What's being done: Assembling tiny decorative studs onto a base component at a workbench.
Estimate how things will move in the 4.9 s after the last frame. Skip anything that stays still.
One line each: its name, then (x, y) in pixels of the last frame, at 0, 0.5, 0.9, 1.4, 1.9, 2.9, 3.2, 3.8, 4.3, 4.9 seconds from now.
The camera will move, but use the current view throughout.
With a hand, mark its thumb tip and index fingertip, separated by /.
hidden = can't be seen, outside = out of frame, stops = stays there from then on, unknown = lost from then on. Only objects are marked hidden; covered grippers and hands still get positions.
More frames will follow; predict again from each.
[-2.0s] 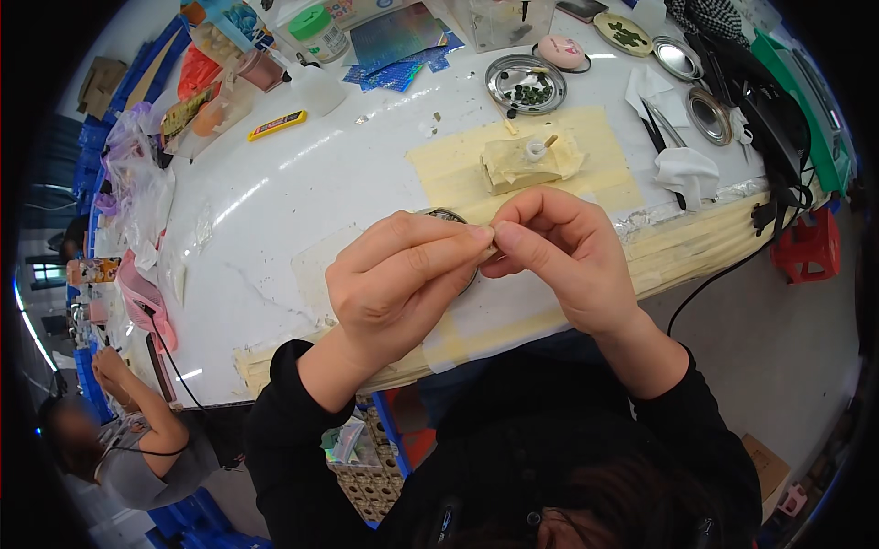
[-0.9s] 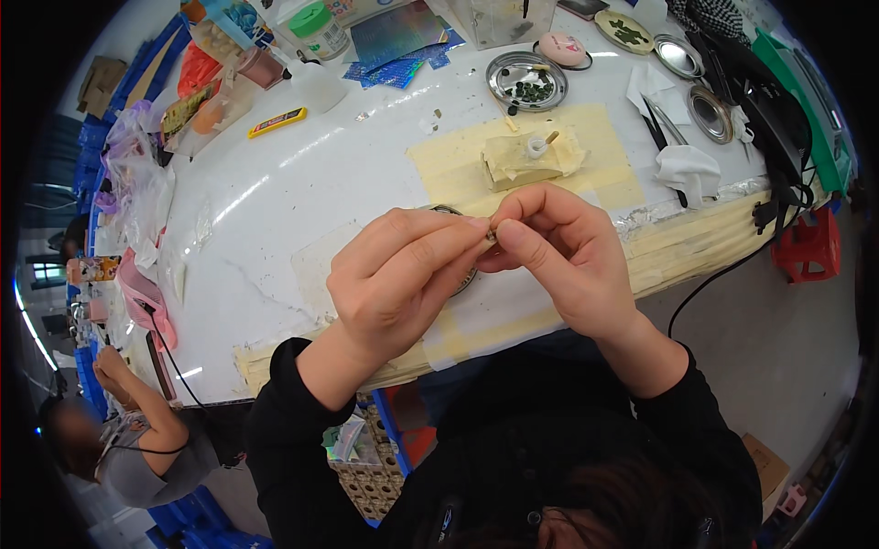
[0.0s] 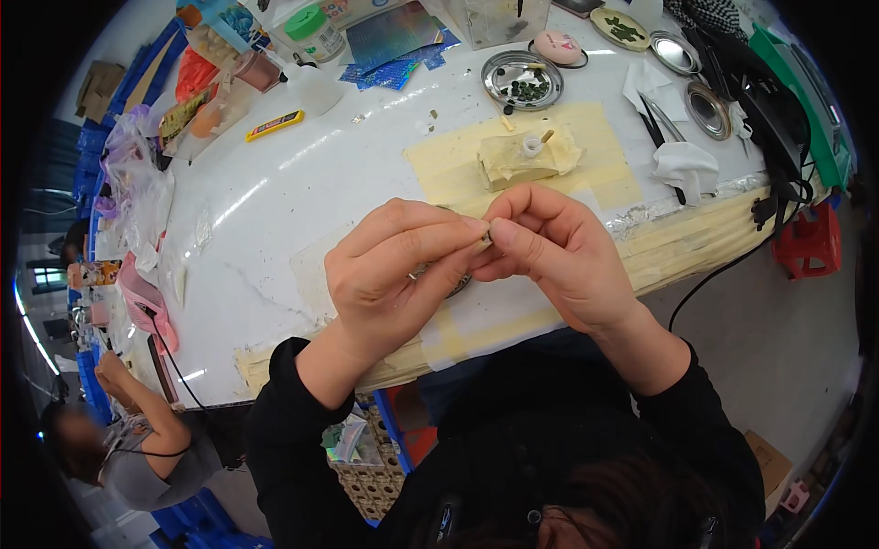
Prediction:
right hand: (501, 228)/(487, 227) (503, 229)/(489, 231) (504, 236)/(495, 233) (506, 224)/(484, 226) (502, 226)/(489, 223) (496, 239)/(480, 223) (495, 245)/(483, 229) (498, 238)/(492, 219) (497, 234)/(489, 229) (500, 225)/(484, 230)

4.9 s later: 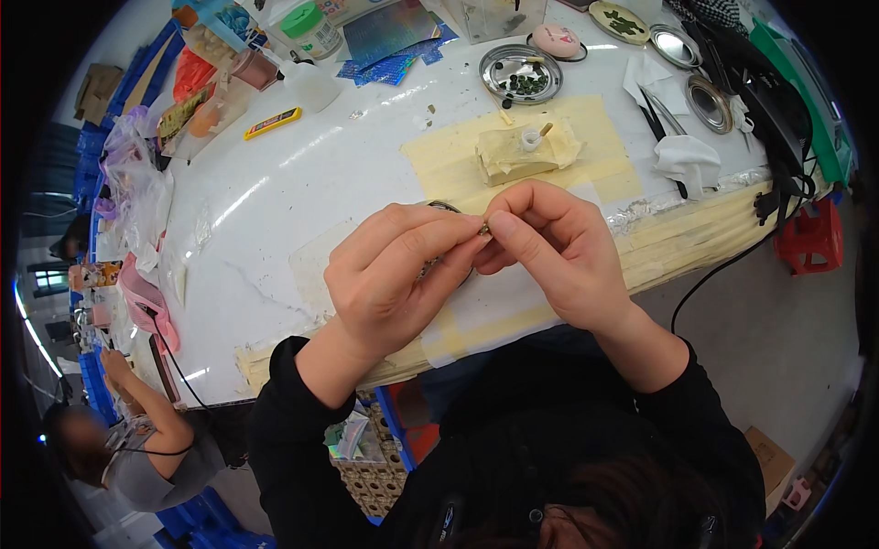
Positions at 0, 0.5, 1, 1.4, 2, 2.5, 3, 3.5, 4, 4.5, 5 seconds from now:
right hand: (499, 220)/(484, 225) (490, 232)/(497, 223) (500, 226)/(492, 229) (504, 219)/(490, 234) (492, 232)/(496, 225) (505, 223)/(490, 237) (492, 231)/(493, 231) (489, 236)/(497, 227) (498, 227)/(491, 231) (503, 221)/(488, 236) (487, 238)/(495, 222)

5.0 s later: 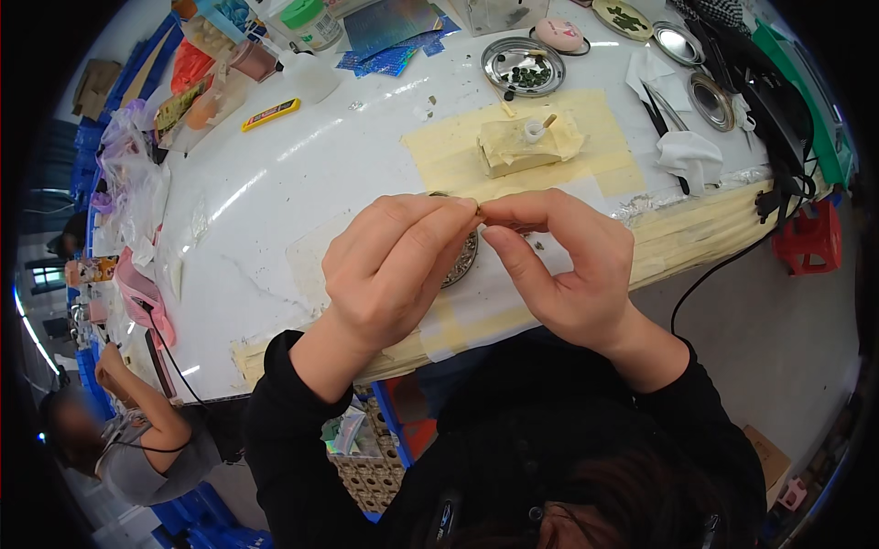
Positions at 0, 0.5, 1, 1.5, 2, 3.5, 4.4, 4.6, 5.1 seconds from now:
tiny metal stud with green stone: (479, 214) (495, 233) (491, 221) (493, 226) (479, 210) (477, 213) (511, 245) (549, 228) (541, 249)
left hand: (459, 224)/(463, 202) (476, 241)/(479, 222) (469, 231)/(472, 214) (472, 237)/(478, 220) (455, 224)/(458, 207) (452, 222)/(452, 208) (487, 249)/(496, 224) (479, 231)/(486, 199) (496, 249)/(500, 234)
right hand: (488, 229)/(497, 213) (507, 224)/(494, 233) (501, 228)/(496, 217) (499, 227)/(495, 227) (520, 228)/(486, 197) (519, 241)/(482, 195) (525, 244)/(528, 245) (564, 233)/(567, 226) (559, 255)/(566, 243)

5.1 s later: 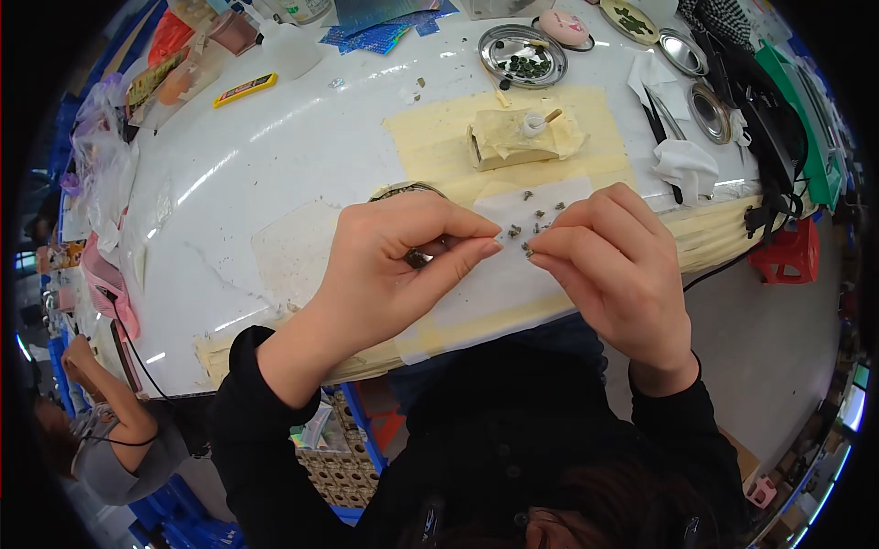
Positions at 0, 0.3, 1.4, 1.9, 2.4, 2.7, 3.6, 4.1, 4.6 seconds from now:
tiny metal stud with green stone: (529, 253) (501, 255) (496, 258) (530, 210) hidden hidden hidden hidden hidden
left hand: (480, 249)/(485, 233) (480, 247)/(490, 248) (482, 249)/(486, 259) (413, 184)/(414, 175) (405, 214)/(400, 204) (408, 211)/(401, 202) (449, 232)/(453, 206) (444, 227)/(454, 200) (444, 224)/(451, 201)
right hand: (547, 259)/(557, 248) (519, 258)/(527, 242) (510, 261)/(510, 248) (547, 217)/(547, 201) (541, 225)/(544, 209) (536, 235)/(538, 219) (489, 225)/(490, 212) (489, 221)/(491, 209) (499, 210)/(500, 198)

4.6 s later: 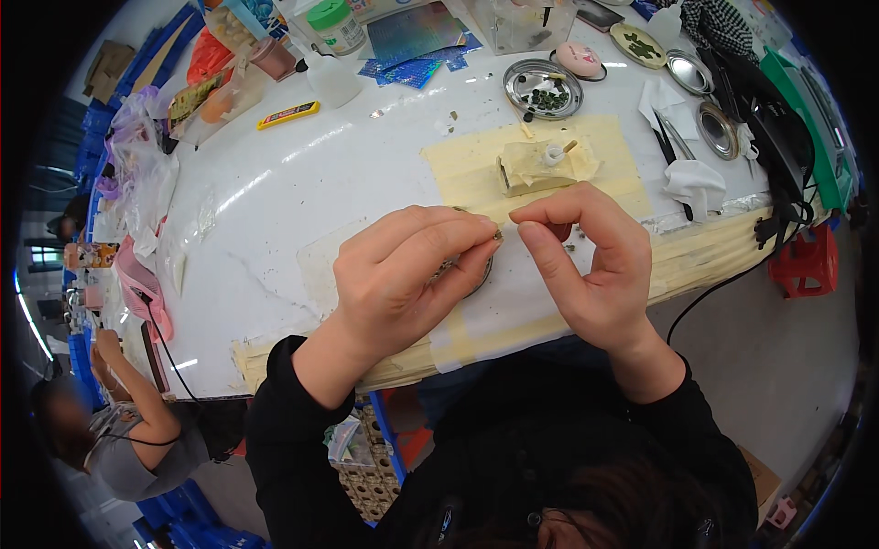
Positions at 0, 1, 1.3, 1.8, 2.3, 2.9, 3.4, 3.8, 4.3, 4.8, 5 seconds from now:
glue needle with tan handle: (569, 147) (575, 202) (562, 213) (561, 215) (561, 215) (592, 142) (570, 147) stops
right hand: (526, 230)/(526, 219) (579, 203)/(572, 190) (566, 211)/(555, 205) (562, 215)/(554, 205) (562, 215)/(554, 205) (605, 141)/(604, 143) (507, 251)/(509, 239) (512, 249)/(513, 247) (513, 240)/(516, 236) (511, 234)/(518, 232) (510, 247)/(514, 247)

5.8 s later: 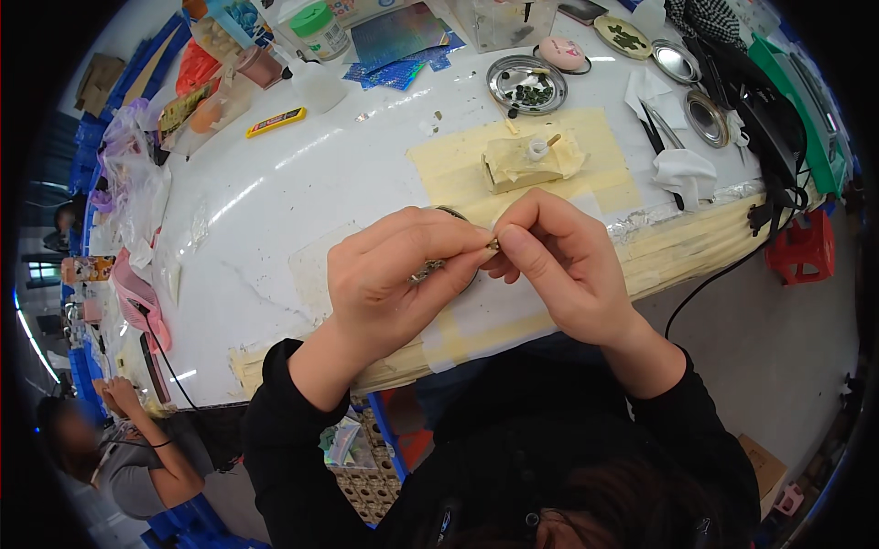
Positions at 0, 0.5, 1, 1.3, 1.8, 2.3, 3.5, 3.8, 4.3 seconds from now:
tiny metal stud with green stone: (494, 244) (489, 233) (489, 232) (493, 242) (493, 242) (498, 245) (496, 240) (481, 229) (493, 239)
right hand: (497, 250)/(499, 248) (496, 239)/(503, 236) (502, 234)/(506, 229) (496, 251)/(500, 247) (499, 242)/(496, 251) (507, 244)/(505, 250) (507, 230)/(491, 236) (498, 248)/(499, 222) (504, 244)/(504, 235)

